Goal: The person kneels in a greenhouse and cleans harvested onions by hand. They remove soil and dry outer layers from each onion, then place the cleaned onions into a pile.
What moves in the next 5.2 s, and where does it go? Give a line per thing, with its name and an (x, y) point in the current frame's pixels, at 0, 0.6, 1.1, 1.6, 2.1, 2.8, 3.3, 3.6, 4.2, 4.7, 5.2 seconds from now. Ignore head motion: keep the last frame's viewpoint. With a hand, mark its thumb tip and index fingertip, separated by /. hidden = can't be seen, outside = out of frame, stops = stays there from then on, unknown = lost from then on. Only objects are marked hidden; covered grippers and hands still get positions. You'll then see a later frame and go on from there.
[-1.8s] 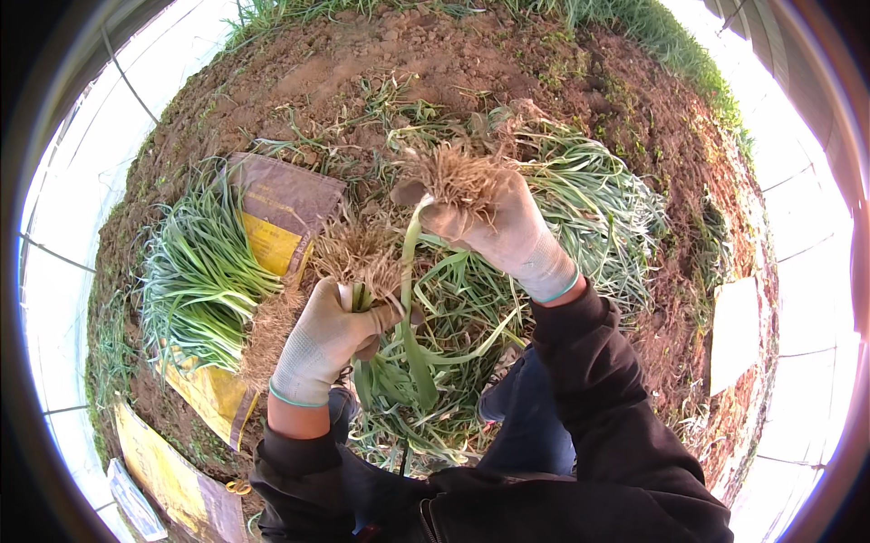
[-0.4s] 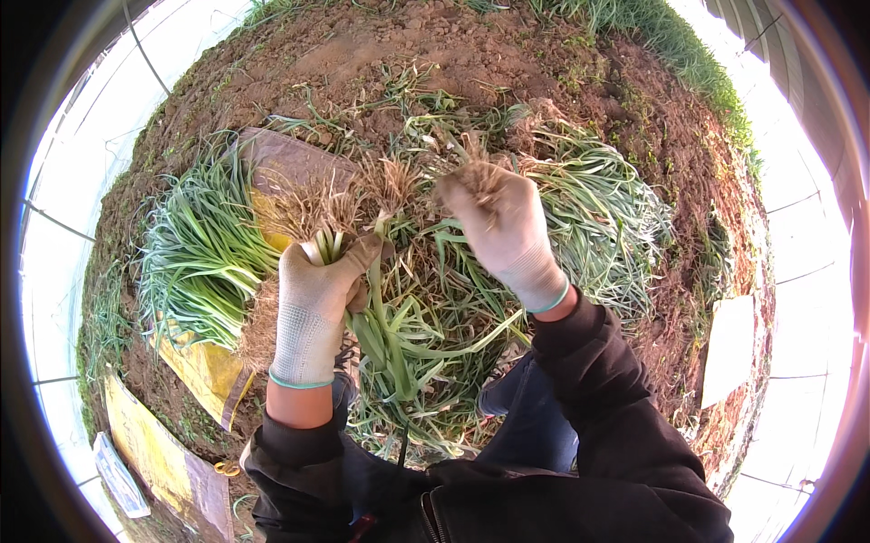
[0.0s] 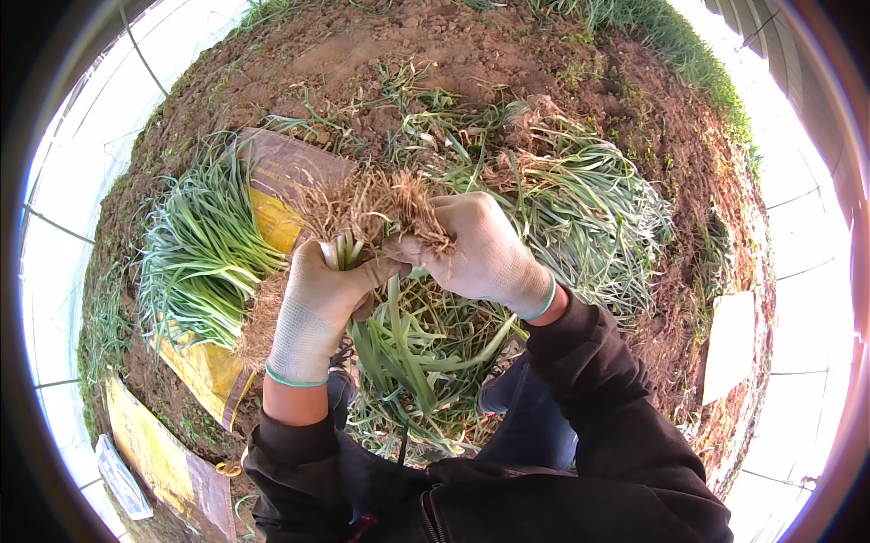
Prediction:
bunch of green onions: (345, 258) (338, 262) (352, 263) (340, 256) (330, 256) (325, 254) (318, 255) (322, 257) (339, 261) (348, 266) (305, 256)
green onion with roots: (391, 265) (489, 220) (450, 214) (424, 203) (408, 206) (384, 228) (375, 224) (378, 231) (391, 238) (386, 255) hidden
left hand: (397, 255)/(382, 253) (350, 232)/(370, 246) (400, 252)/(378, 238) (395, 247)/(384, 243) (376, 249)/(367, 248) (373, 245)/(371, 242) (375, 246)/(366, 240) (379, 253)/(368, 246) (392, 262)/(379, 257) (398, 264)/(386, 272) (322, 222)/(342, 246)
right hand: (398, 246)/(400, 233) (548, 111)/(510, 152) (523, 121)/(495, 158) (451, 188)/(452, 180) (487, 216)/(491, 205) (397, 223)/(411, 204) (430, 177)/(451, 210) (447, 157)/(455, 196) (427, 190)/(426, 211) (388, 217)/(404, 214) (469, 255)/(481, 257)

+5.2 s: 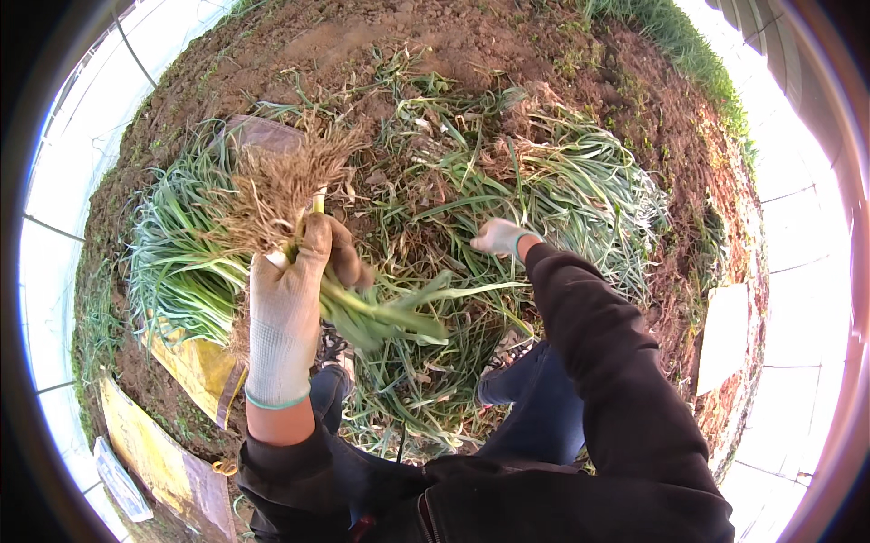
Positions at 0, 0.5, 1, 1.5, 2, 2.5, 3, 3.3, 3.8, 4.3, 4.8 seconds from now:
bunch of green onions: (302, 248) (302, 245) (334, 241) (357, 242) (348, 242) (368, 255) (383, 261) (372, 268) (353, 261) (353, 269) (378, 278)
green onion with roots: hidden hidden (476, 196) (468, 180) (443, 195) (449, 222) (442, 240) (421, 249) (400, 238) (419, 240) (406, 288)
left hand: (321, 212)/(342, 236) (320, 210)/(341, 248) (360, 210)/(371, 238) (408, 232)/(396, 215) (398, 233)/(379, 224) (428, 265)/(411, 241) (443, 268)/(408, 257) (418, 275)/(394, 260) (397, 257)/(373, 248) (405, 261)/(390, 257) (417, 271)/(400, 248)
right hand: (469, 244)/(481, 245) (430, 253)/(444, 248) (460, 191)/(474, 194) (462, 130)/(492, 152) (412, 202)/(437, 158) (463, 141)/(467, 118) (462, 142)/(466, 124) (584, 113)/(582, 116) (394, 226)/(396, 185) (514, 151)/(513, 153) (466, 197)/(471, 197)

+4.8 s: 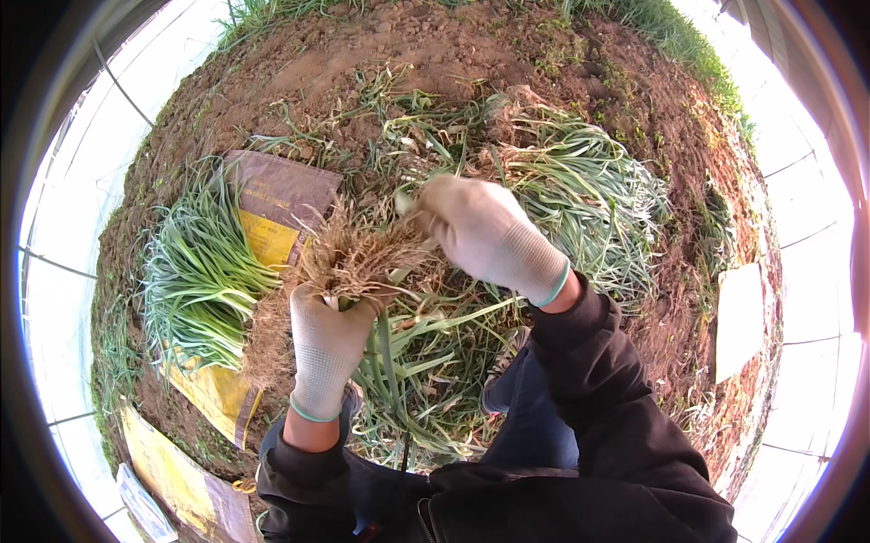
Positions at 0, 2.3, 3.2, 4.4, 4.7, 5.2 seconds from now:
bunch of green onions: (353, 299) hidden hidden (106, 147) (85, 170) (72, 284)
right hand: (428, 214)/(434, 214) (454, 314)/(455, 304) (430, 314)/(423, 294) (419, 362)/(393, 353) outside/(431, 539) (531, 357)/(515, 335)

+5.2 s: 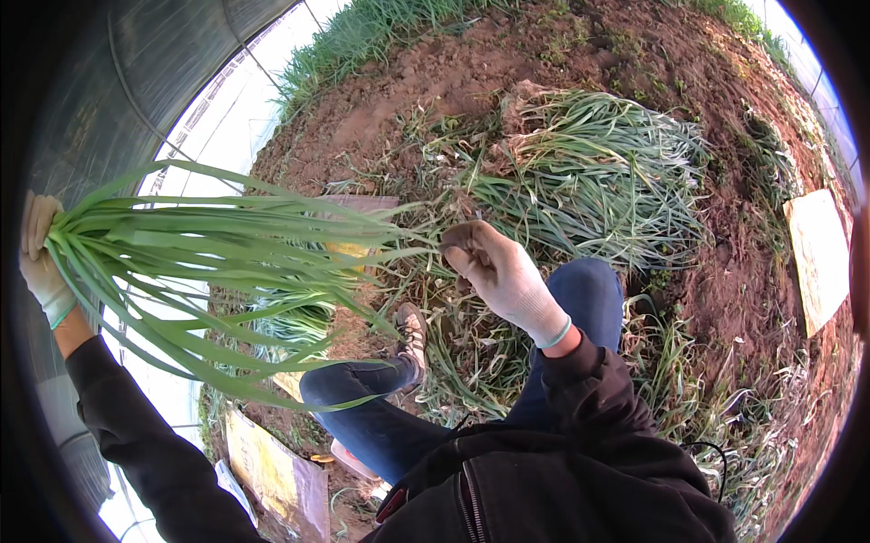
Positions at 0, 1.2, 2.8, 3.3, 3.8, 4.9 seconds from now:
bunch of green onions: (197, 251) (199, 289) (210, 270) (207, 259) (229, 218) (258, 223)
right hand: (449, 259)/(443, 248) (407, 324)/(404, 320) (395, 314)/(387, 316) (459, 258)/(448, 265) (396, 377)/(379, 291) (463, 312)/(471, 297)

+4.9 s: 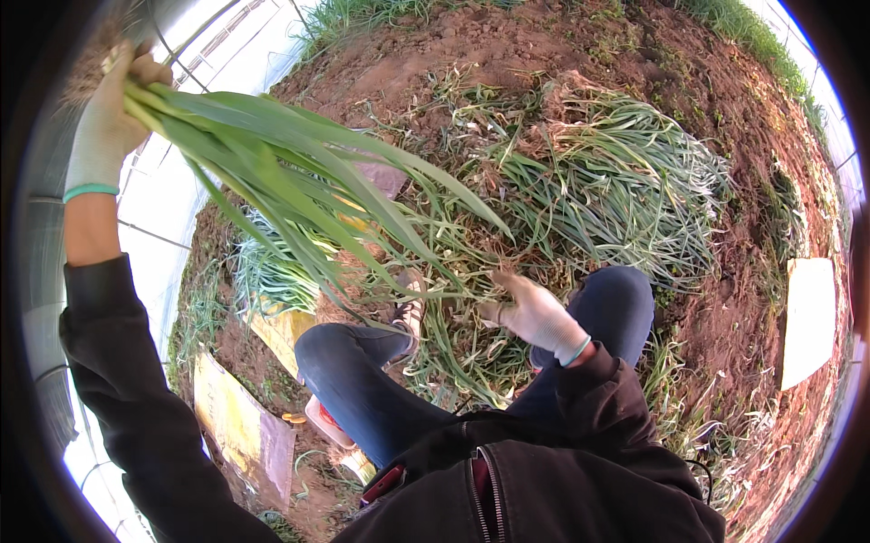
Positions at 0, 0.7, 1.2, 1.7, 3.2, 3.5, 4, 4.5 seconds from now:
bunch of green onions: (265, 160) (303, 182) (317, 191) (325, 187) hidden hidden hidden hidden
green onion with roots: hidden hidden hidden hidden hidden hidden (578, 156) (556, 132)
right hand: (486, 298)/(493, 283) (471, 352)/(487, 338) (467, 359)/(476, 338) (470, 362)/(475, 336) (444, 351)/(451, 332) (548, 192)/(549, 179) (566, 141)/(563, 140) (554, 115)/(555, 106)

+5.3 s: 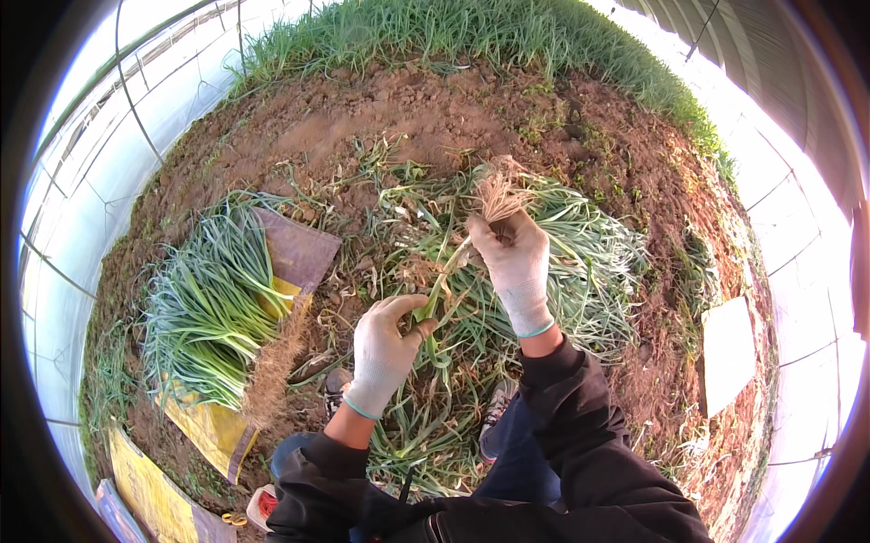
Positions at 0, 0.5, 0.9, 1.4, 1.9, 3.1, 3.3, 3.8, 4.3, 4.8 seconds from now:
green onion with roots: (440, 285) (430, 288) (444, 288) (428, 294) (424, 291) (436, 305) (427, 304) (432, 313) (375, 292) (350, 328)
left hand: (431, 323)/(423, 303) (421, 317)/(417, 313) (423, 319)/(422, 321) (432, 307)/(426, 297) (422, 305)/(426, 307) (428, 318)/(441, 322) (423, 314)/(439, 318) (429, 316)/(445, 324) (386, 275)/(405, 284) (345, 290)/(368, 299)
right hand: (474, 219)/(481, 227) (446, 274)/(453, 269) (581, 216)/(580, 217) (441, 249)/(446, 264) (466, 251)/(469, 259) (432, 265)/(466, 286) (503, 207)/(488, 248) (440, 258)/(446, 284) (463, 364)/(446, 361) (501, 238)/(497, 231)

